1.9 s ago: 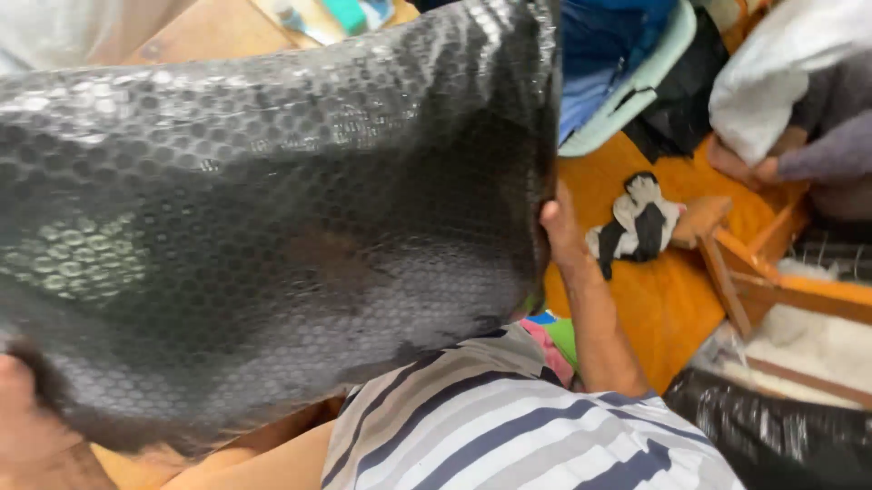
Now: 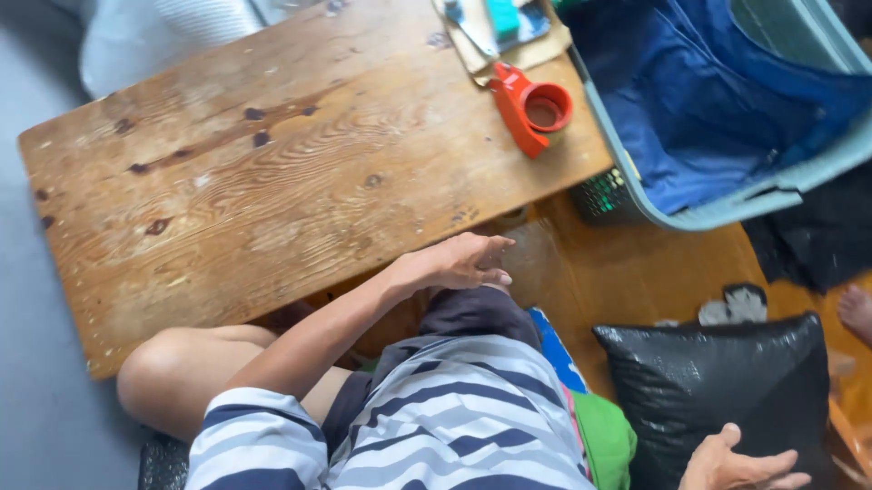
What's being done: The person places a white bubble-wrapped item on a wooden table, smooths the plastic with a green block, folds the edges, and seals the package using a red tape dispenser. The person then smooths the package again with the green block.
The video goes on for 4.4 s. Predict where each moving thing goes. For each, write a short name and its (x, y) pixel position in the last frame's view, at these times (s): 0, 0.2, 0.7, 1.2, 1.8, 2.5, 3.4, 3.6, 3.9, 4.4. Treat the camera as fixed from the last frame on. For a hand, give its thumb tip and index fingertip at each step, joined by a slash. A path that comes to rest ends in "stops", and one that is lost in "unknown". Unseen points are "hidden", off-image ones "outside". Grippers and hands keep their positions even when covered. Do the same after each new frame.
white pillow in clear plastic: hidden outside outside outside outside (287, 146) (340, 181) (334, 180) (310, 179) (252, 183)
green block: (503, 16) (503, 16) (503, 16) (503, 16) (503, 16) (503, 16) (503, 16) outside outside outside
left hand: (507, 282)/(515, 241) (409, 197)/(405, 160) (264, 111)/(233, 104) (284, 115)/(242, 98) (276, 108)/(244, 97) (67, 234)/(155, 241) (149, 211)/(171, 245) (151, 218)/(151, 257) (121, 261)/(105, 275) (149, 268)/(150, 282)
right hand: (736, 430)/(795, 459) (651, 271)/(694, 267) (329, 42)/(334, 43) outside outside (371, 322)/(357, 284) outside outside outside (412, 20)/outside

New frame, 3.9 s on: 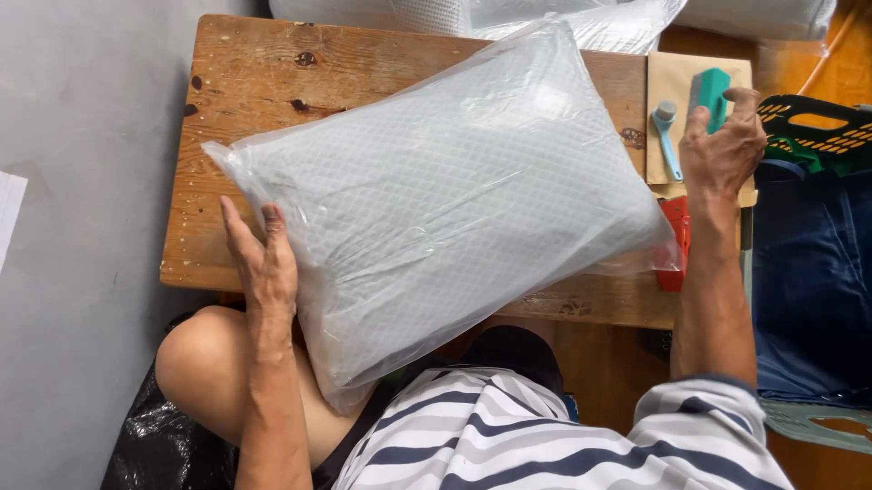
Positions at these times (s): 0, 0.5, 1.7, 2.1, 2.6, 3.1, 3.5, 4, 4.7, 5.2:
white pillow in clear plastic: (443, 204) (408, 192) (418, 195) (412, 199) (425, 189) (425, 192) (426, 185) (426, 185) (433, 200) (427, 204)
green block: (708, 99) (575, 100) (385, 280) (573, 142) (423, 268) (429, 317) (546, 207) (422, 296) (432, 230) (594, 121)
left hand: (269, 205)/(221, 198) (288, 222)/(253, 221) (341, 300)/(305, 283) (349, 290)/(306, 273) (361, 301)/(317, 282) (390, 317)/(334, 289) (387, 309)/(343, 289) (376, 323)/(339, 302) (363, 277)/(266, 227) (393, 276)/(330, 232)
right hand: (708, 113)/(724, 98) (585, 121)/(596, 90) (403, 302)/(390, 276) (580, 162)/(594, 132) (438, 286)/(426, 270) (428, 332)/(442, 304) (526, 217)/(561, 198) (431, 308)/(418, 298) (441, 242)/(428, 227) (598, 136)/(591, 120)

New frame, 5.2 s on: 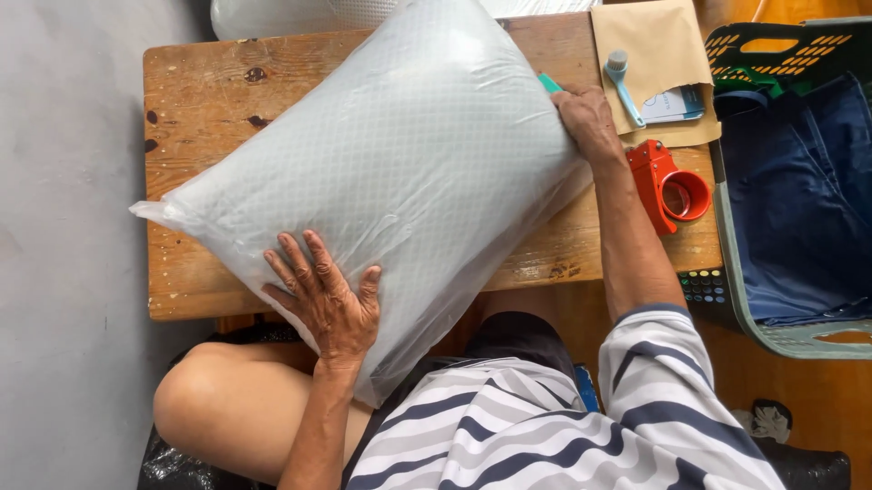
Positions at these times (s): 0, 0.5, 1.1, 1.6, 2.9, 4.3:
white pillow in clear plastic: (395, 191) (394, 182) (378, 195) (370, 190) (366, 200) (368, 205)
green block: (549, 86) (247, 270) (438, 48) (540, 28) (289, 96) (366, 59)
left hand: (376, 268)/(305, 235) (307, 340)/(218, 286) (347, 279)/(261, 257) (337, 279)/(261, 248) (318, 256)/(222, 238) (340, 260)/(241, 225)
right hand: (556, 100)/(547, 86) (265, 350)/(224, 272) (437, 71)/(433, 32) (550, 35)/(547, 11) (307, 117)/(290, 93) (380, 86)/(355, 57)

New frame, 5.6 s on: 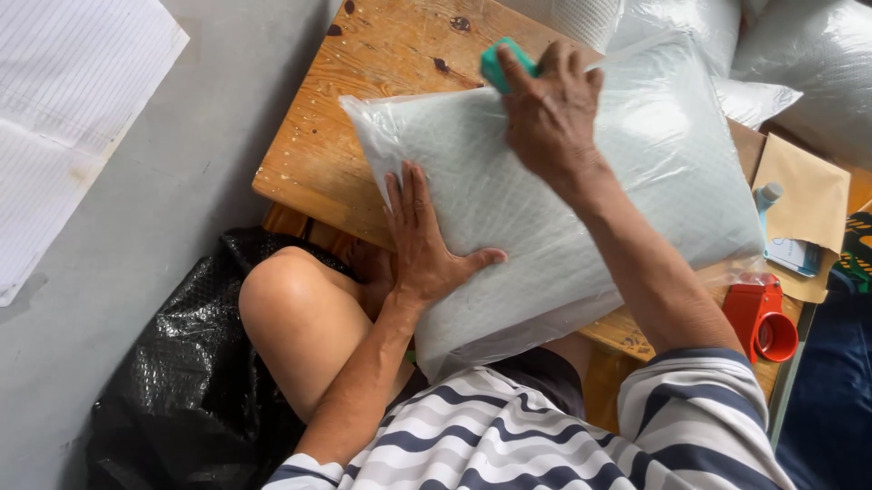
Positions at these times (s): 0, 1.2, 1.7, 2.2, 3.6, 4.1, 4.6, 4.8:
white pillow in clear plastic: (552, 211) (586, 198) (575, 198) (572, 202) (554, 194) (569, 179) (633, 184) (643, 186)
green block: (505, 65) (533, 158) (646, 124) (647, 133) (759, 124) (685, 112) (736, 194) (770, 208)
left hand: (505, 258)/(413, 170) (508, 254)/(430, 153) (369, 124)/(380, 104) (377, 100)/(376, 101) (348, 177)/(345, 180) (429, 248)/(440, 257) (519, 267)/(513, 275) (543, 259)/(538, 268)
right hand: (518, 87)/(502, 47) (540, 196)/(519, 151) (638, 156)/(657, 112) (644, 161)/(666, 125) (741, 142)/(791, 111) (676, 118)/(701, 90) (735, 197)/(759, 187) (682, 247)/(723, 214)

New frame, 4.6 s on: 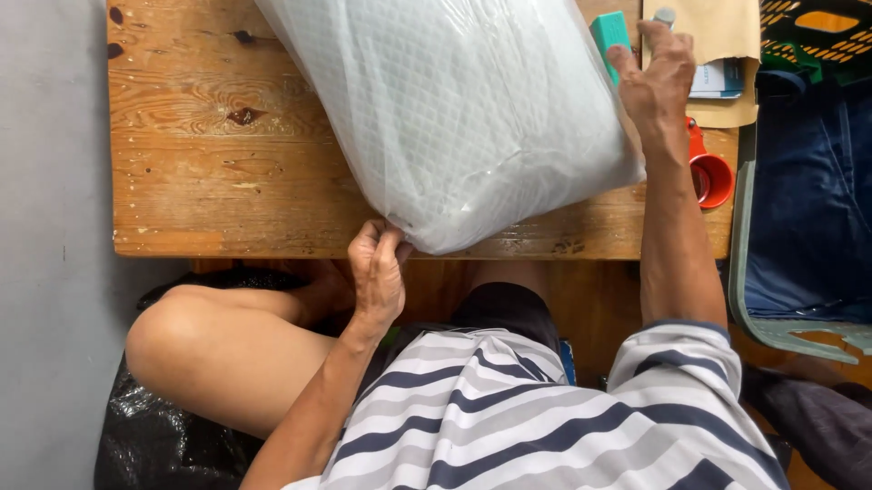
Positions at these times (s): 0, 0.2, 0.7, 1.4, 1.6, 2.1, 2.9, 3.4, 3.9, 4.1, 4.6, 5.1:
white pillow in clear plastic: (456, 95) (466, 93) (473, 123) (462, 134) (455, 135) (476, 131) (500, 160) stops
red tape dispenser: (706, 170) (706, 170) (706, 170) (706, 170) (706, 170) (686, 157) (544, 316) (511, 322) (503, 325) (504, 325) (520, 327) (509, 336)
left hand: (401, 228)/(398, 239) (421, 210)/(421, 220) (402, 256)/(405, 242) (408, 258)/(399, 244) (398, 252)/(398, 245) (405, 249)/(406, 241) (484, 262)/(497, 254) (492, 278)/(480, 255) (485, 276)/(478, 257) (490, 277)/(480, 255) (504, 266)/(490, 233) (505, 269)/(492, 237)
right hand: (615, 47)/(639, 23) (536, 143)/(560, 88) (480, 196)/(497, 140) (402, 236)/(419, 228) (395, 231)/(415, 224) (658, 158)/(697, 157) (551, 335)/(548, 319) (509, 344)/(512, 328) (499, 361)/(511, 341) (503, 358)/(512, 341) (510, 353)/(518, 337) (505, 368)/(513, 348)

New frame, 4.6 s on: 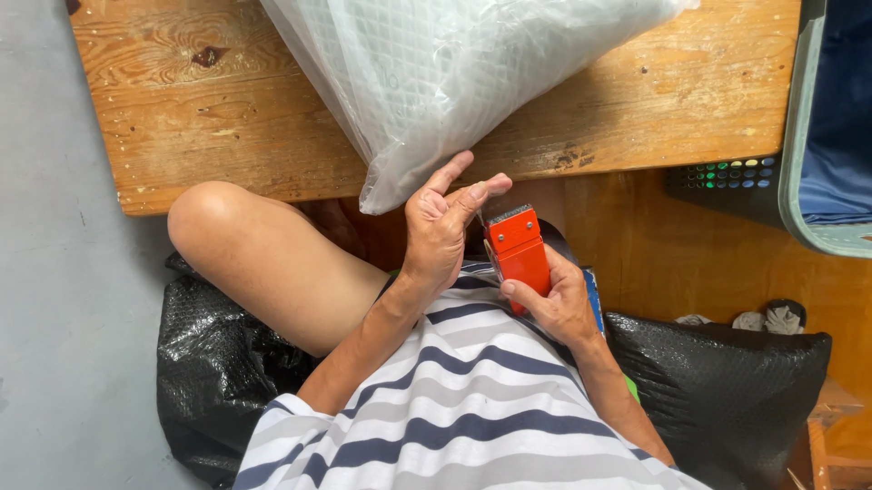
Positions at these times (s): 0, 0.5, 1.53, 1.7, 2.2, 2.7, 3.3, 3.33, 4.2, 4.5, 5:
white pillow in clear plastic: (450, 61) (450, 61) (450, 61) (450, 61) (450, 61) (450, 61) (450, 61) (450, 61) (450, 61) (369, 34) (358, 32)
red tape dispenser: (518, 255) (509, 265) (512, 255) (515, 252) (543, 241) (743, 77) (735, 83) stops
piece of clear tape: (484, 212) (491, 207) (502, 205) hidden hidden hidden (476, 210) (469, 213) (420, 218) (399, 190) (357, 190)
left hand: (482, 187)/(470, 152) (482, 189)/(471, 156) (510, 221)/(480, 145) (516, 237)/(489, 152) (553, 247)/(577, 218) (431, 227)/(468, 130) (360, 238)/(435, 153) (359, 244)/(430, 156) (367, 243)/(246, 227) (375, 201)/(359, 181) (352, 192)/(348, 178)
right hand: (502, 281)/(511, 264) (500, 297)/(510, 277) (497, 283)/(506, 264) (500, 280)/(512, 261) (527, 260)/(528, 252) (702, 92)/(735, 94) (498, 199)/(485, 171) (492, 201)/(480, 177) (430, 211)/(446, 200) (404, 182)/(397, 147) (368, 185)/(324, 134)

